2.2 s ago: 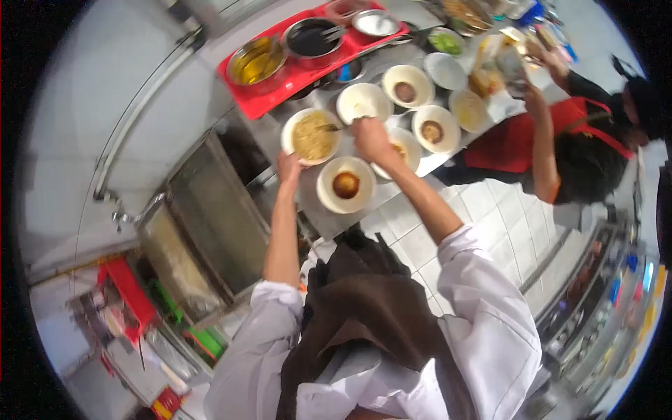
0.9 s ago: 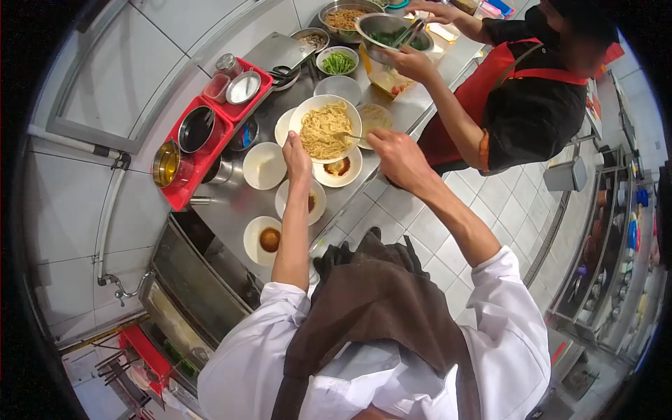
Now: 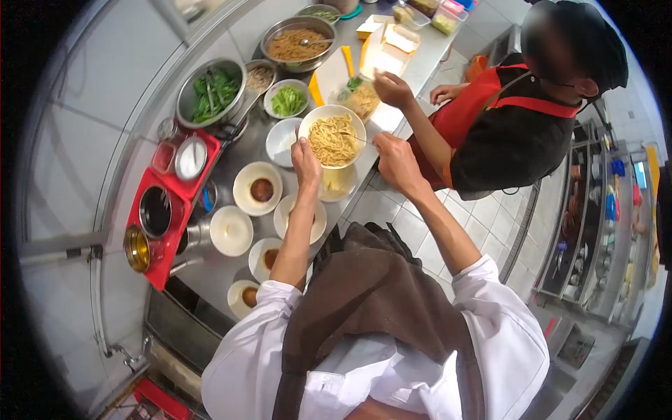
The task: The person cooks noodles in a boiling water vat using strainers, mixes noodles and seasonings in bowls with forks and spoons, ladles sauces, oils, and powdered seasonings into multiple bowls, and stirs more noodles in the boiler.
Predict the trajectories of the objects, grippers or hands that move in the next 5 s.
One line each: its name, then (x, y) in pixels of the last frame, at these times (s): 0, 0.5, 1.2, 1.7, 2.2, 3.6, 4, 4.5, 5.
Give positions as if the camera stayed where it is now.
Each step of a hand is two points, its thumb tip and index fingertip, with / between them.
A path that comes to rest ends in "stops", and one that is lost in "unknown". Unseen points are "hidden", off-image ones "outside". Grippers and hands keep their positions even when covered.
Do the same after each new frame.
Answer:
white ceramic bowl: (332, 136) (390, 61) (399, 44) (395, 40) (394, 24) (205, 275) (209, 265) stops
metal fork: (357, 139) (412, 60) (407, 55) (408, 56) hidden (214, 270) (214, 272) (219, 253) hidden
left hand: (300, 138)/(310, 133) (370, 56)/(368, 56) (387, 42)/(375, 33) (388, 40)/(380, 28) (384, 24)/(378, 11) (196, 291)/(201, 287) (197, 279)/(201, 277) (222, 331)/(212, 330) (289, 414)/(281, 415)
right hand: (386, 151)/(381, 147) (429, 70)/(427, 69) (418, 63)/(416, 57) (419, 65)/(416, 60) (429, 65)/(426, 60) (225, 252)/(224, 252) (220, 257)/(219, 258) (238, 246)/(237, 245) (187, 232)/(186, 229)

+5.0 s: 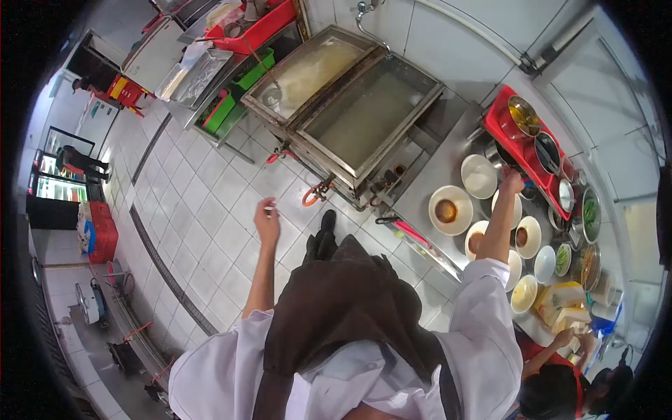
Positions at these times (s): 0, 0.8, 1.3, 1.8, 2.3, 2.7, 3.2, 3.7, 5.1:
steel pot of yellow oil: (522, 117) (522, 117) (520, 118) (520, 121) (518, 120) (524, 120) (489, 144) (469, 147) (506, 178)
metal oil spoon: (528, 125) (528, 125) (524, 125) (527, 126) (530, 128) (538, 128) (506, 153) (510, 172) (519, 193)
left hand: (273, 211)/(273, 199) (339, 161)/(344, 156) (510, 110)/(501, 107) (506, 108)/(508, 109) (504, 109)/(505, 108) (510, 106)/(510, 102) (471, 131)/(470, 126) (450, 140)/(451, 137) (494, 164)/(495, 163)
right hand: (513, 166)/(513, 165) (543, 150)/(545, 154) (538, 122)/(542, 126) (544, 124)/(544, 126) (552, 130)/(550, 132) (562, 128)/(559, 129) (535, 147)/(531, 151) (536, 170)/(532, 171) (540, 205)/(537, 204)

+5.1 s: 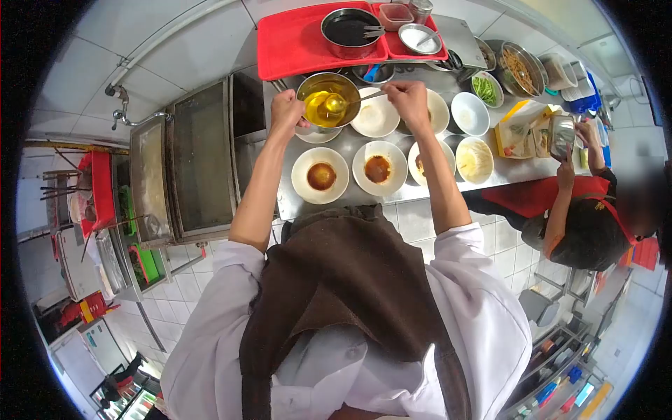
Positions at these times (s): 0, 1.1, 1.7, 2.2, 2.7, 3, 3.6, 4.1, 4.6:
steel pot of yellow oil: (328, 102) (306, 104) (284, 114) (271, 121) (278, 91) (274, 54) (290, 38) stops
metal oil spoon: (354, 100) hidden (324, 96) (332, 99) (293, 85) (301, 33) stops
left hand: (302, 106)/(300, 105) (282, 115)/(275, 113) (265, 127)/(256, 128) (251, 139)/(244, 138) (252, 107)/(244, 106) (248, 69)/(246, 64) (270, 47)/(266, 46) (337, 45)/(337, 54) (342, 43)/(345, 48)
right hand: (387, 87)/(385, 88) (419, 99)/(418, 94) (360, 78)/(358, 77) (366, 86)/(363, 88) (317, 48)/(319, 50) (333, 40)/(337, 38) (376, 25)/(388, 25) (383, 11)/(387, 10) (404, 18)/(407, 19)

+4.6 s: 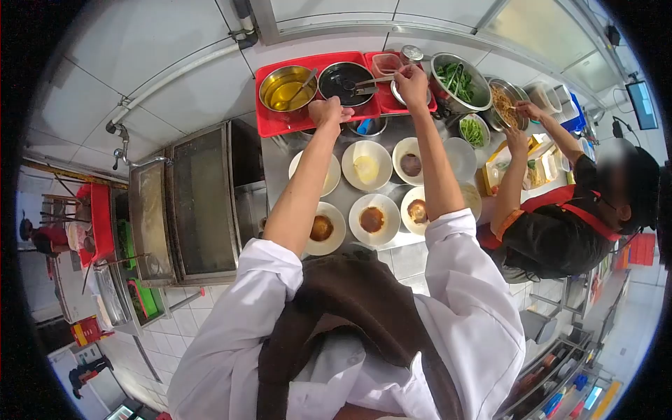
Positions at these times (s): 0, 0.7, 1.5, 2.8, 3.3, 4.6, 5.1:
small metal sauce ladle: (370, 82) (360, 92) (333, 166) (359, 90) (375, 98) (355, 115) (352, 88)
left hand: (338, 101)/(340, 106) (309, 146)/(318, 153) (256, 226)/(266, 225) (261, 222)/(270, 221) (267, 217)/(277, 217) (263, 246)/(273, 244) (258, 263)/(268, 263)
right hand: (396, 71)/(399, 72) (390, 85)/(393, 85) (355, 158)/(356, 158) (377, 88)/(378, 88) (413, 102)/(412, 101) (387, 118)/(389, 116) (382, 88)/(383, 88)

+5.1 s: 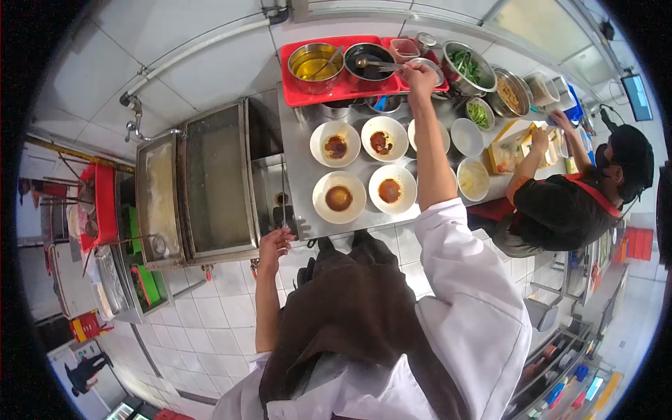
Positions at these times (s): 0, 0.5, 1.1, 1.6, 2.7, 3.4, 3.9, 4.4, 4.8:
small metal sauce ladle: (377, 64) (368, 75) stops
small steel bowl of white powder: (428, 72) (428, 72) (423, 71) (422, 98) (367, 144) (370, 135) (350, 143) (359, 139) (319, 148)
small metal spoon: (429, 73) (429, 73) (429, 73) (429, 73) (396, 127) (393, 129) (410, 124) (389, 131) (344, 133)
left hand: (279, 230)/(288, 231) (301, 194)/(308, 193) (395, 155)/(401, 156) (404, 125)/(391, 113) (352, 146)/(354, 138) (358, 142)/(350, 132) (336, 142)/(333, 142) (343, 138)/(337, 139) (303, 155)/(302, 153)
right hand: (404, 65)/(405, 65) (418, 76)/(419, 75) (439, 78)/(442, 82) (444, 111)/(445, 111) (406, 118)/(408, 119) (403, 120)/(402, 122) (415, 121)/(417, 122) (395, 125)/(395, 130) (354, 119)/(355, 124)

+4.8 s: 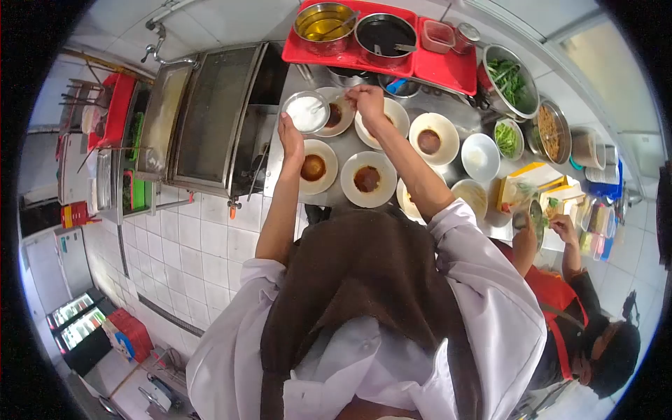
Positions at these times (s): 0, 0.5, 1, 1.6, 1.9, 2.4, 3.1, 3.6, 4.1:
small steel bowl of white powder: (307, 111) (297, 117) (293, 116) (331, 108) (328, 111) (388, 102) (458, 64) stops
small metal spoon: (329, 103) (339, 95) (329, 99) (351, 104) (399, 113) (413, 101) (473, 75) stops
plastic tub of brown seasoning: (438, 36) (438, 36) (438, 36) (438, 36) (438, 36) (438, 36) (440, 34) (431, 29) (363, 44)
thin metal seasoning spoon: (437, 37) (437, 37) (437, 37) (437, 37) (437, 37) (437, 37) hidden hidden (369, 47)
left hand: (282, 114)/(288, 112) (275, 119)/(277, 118) (272, 118)/(278, 114) (307, 105)/(310, 104) (305, 109)/(309, 108) (363, 91)/(366, 94) (436, 23)/(433, 15) (426, 15)/(419, 14) (344, 30)/(345, 27)
right hand: (348, 92)/(347, 97) (345, 93)/(347, 92) (349, 89)/(347, 92) (374, 97)/(373, 103) (414, 107)/(414, 110) (427, 99)/(430, 102) (470, 80)/(465, 85) (468, 83)/(474, 87) (388, 40)/(398, 29)

